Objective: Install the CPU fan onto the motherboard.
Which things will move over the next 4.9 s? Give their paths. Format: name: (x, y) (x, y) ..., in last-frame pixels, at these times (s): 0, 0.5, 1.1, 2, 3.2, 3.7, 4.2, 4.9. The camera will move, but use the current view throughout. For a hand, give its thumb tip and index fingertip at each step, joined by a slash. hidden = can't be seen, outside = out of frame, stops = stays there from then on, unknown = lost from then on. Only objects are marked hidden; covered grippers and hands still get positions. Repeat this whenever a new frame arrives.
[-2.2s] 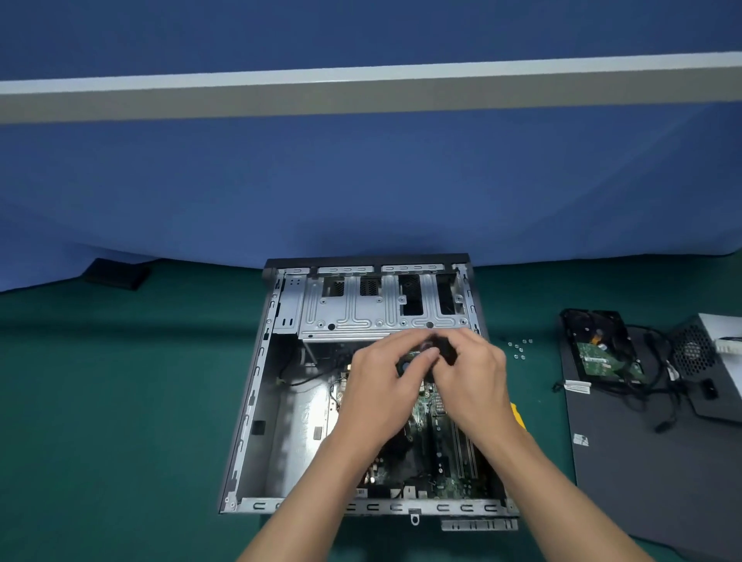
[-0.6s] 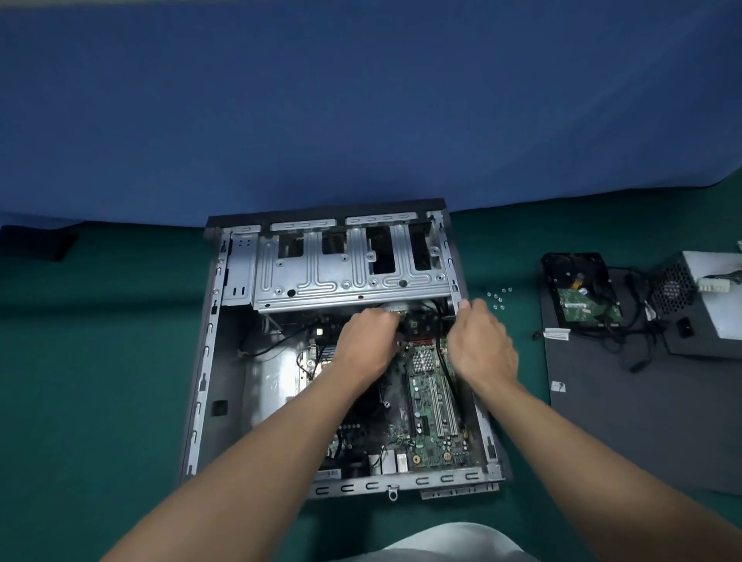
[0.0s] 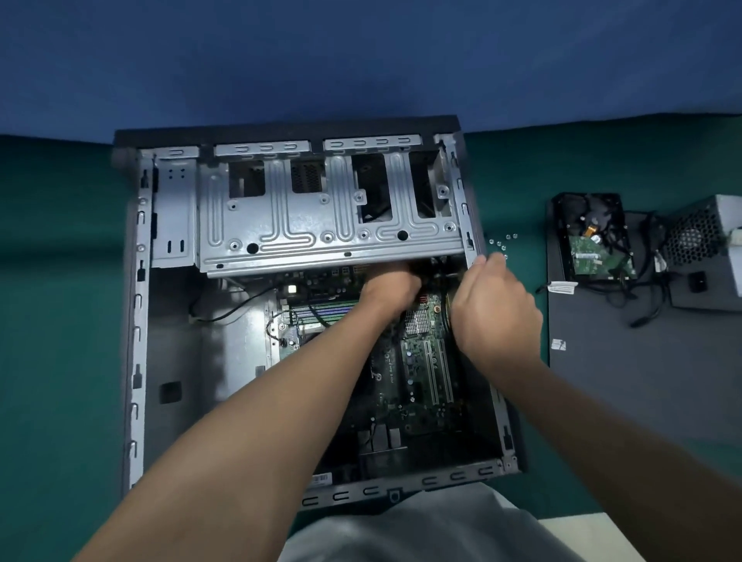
left hand: (405, 280)/(404, 294) (427, 263)/(428, 272) (417, 275)/(427, 276) (433, 259)/(435, 271) (423, 264)/(418, 271) (425, 251)/(434, 262) (426, 282)/(421, 294) (213, 334)/(171, 281)
right hand: (481, 258)/(480, 280) (482, 256)/(482, 276) (482, 257)/(482, 277) (483, 254)/(483, 276) (480, 254)/(481, 273) (480, 253)/(480, 271) (483, 253)/(482, 272) (379, 305)/(380, 292)

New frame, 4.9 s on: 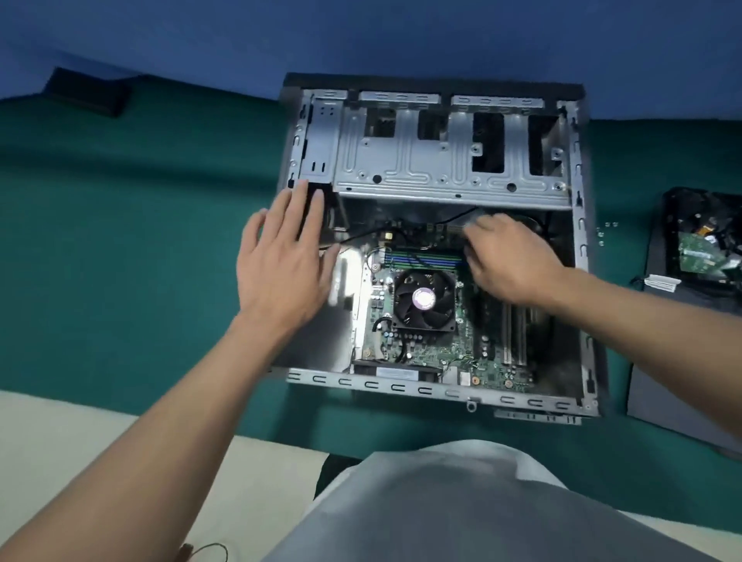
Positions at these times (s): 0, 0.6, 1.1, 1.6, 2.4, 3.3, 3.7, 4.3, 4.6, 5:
left hand: (334, 241)/(311, 192) (321, 239)/(316, 209) (322, 243)/(321, 229) (321, 242)/(319, 230) (325, 240)/(320, 237) (323, 239)/(320, 242) (324, 238)/(320, 242) (323, 238)/(319, 246) (324, 240)/(325, 241) (322, 242)/(318, 224)

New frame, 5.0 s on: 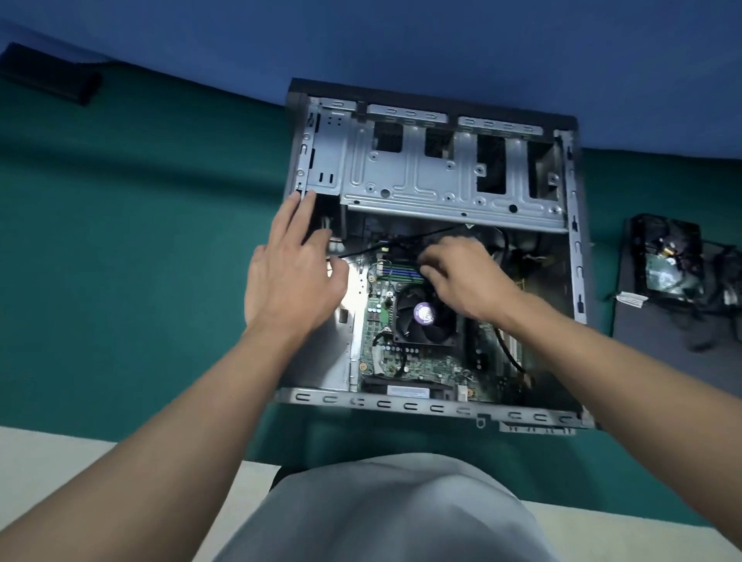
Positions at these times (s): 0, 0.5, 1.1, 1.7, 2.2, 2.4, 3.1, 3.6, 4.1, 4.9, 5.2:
long black cable with connector: (506, 348) (537, 309) (546, 296) (529, 302) (526, 303) (531, 301) (527, 303) (524, 304) (517, 308) stops
left hand: (330, 255)/(324, 236) (320, 280)/(308, 250) (326, 290)/(322, 273) (324, 286)/(319, 271) (324, 285)/(320, 274) (325, 283)/(318, 278) stops
right hand: (422, 264)/(419, 261) (461, 385)/(460, 364) (489, 354)/(486, 353) (485, 354)/(484, 369) (477, 355)/(476, 368) (474, 352)/(468, 358) (468, 366)/(466, 371) (474, 366)/(466, 368) (482, 360)/(476, 371) stops

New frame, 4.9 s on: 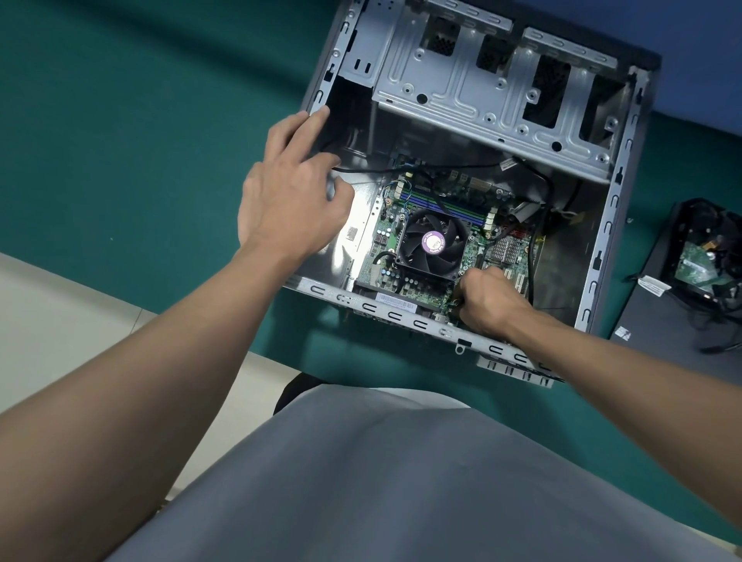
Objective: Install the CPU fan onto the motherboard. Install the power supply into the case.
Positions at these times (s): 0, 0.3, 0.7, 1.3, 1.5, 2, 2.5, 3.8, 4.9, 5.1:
grey metal power supply: outside outside outside outside outside outside outside outside outside (716, 190)
long black cable with connector: (531, 255) (531, 256) (532, 252) (533, 253) (531, 253) (510, 269) (489, 283) stops
left hand: (336, 176)/(331, 178) (336, 174)/(331, 179) (338, 174)/(332, 178) (338, 176)/(332, 174) (337, 176)/(333, 171) (516, 161)/(515, 98) (653, 192)/(612, 129) (624, 251)/(606, 235) outside outside
right hand: (481, 308)/(470, 312) (479, 307)/(470, 308) (480, 305)/(468, 310) (478, 306)/(467, 309) (482, 304)/(469, 308) (529, 250)/(525, 248) (671, 270)/(664, 262) outside outside outside

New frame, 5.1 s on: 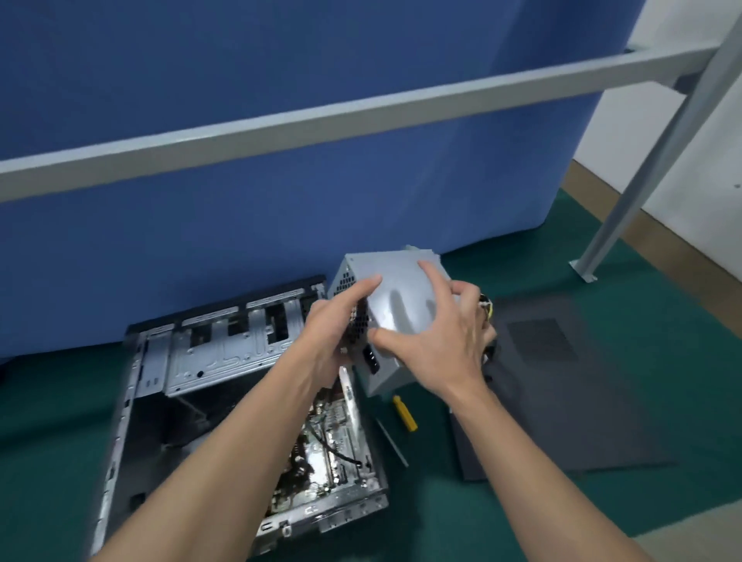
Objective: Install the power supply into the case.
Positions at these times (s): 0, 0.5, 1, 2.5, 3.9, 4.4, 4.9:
grey metal power supply: (392, 311) (184, 379) (192, 431) (160, 493) (187, 474) (182, 483) (184, 481)
left hand: (385, 280)/(372, 302) (158, 395)/(55, 372) (198, 523)/(101, 451) (73, 481)/(114, 483) outside/(96, 542) outside/(104, 557) (124, 481)/(131, 495)
right hand: (371, 332)/(420, 261) (168, 346)/(187, 348) (113, 413)/(159, 428) outside/(113, 445) (141, 457)/(186, 415) (137, 467)/(179, 431) (143, 443)/(182, 427)

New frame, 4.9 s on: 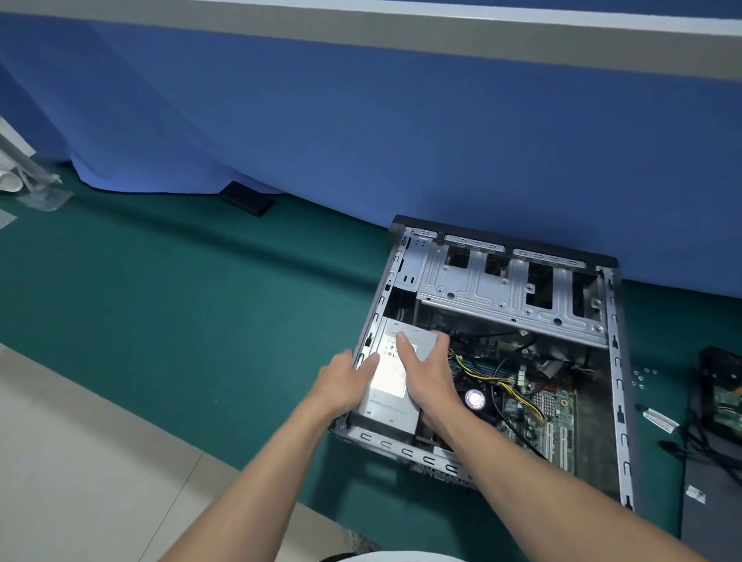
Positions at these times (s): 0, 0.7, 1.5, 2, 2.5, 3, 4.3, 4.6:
grey metal power supply: (398, 375) (389, 371) (399, 366) (389, 369) (388, 371) (383, 385) (389, 387) (393, 390)
left hand: (376, 354)/(365, 362) (374, 354)/(375, 363) (342, 403)/(346, 379) (368, 357)/(365, 373) (365, 347)/(357, 373) (363, 347)/(354, 375) (360, 346)/(363, 374) (360, 347)/(363, 379)
right hand: (398, 331)/(420, 333) (391, 431)/(386, 323) (392, 341)/(428, 318) (400, 314)/(408, 326) (404, 309)/(401, 333) (395, 317)/(400, 352) (383, 342)/(385, 361) (381, 358)/(382, 370)

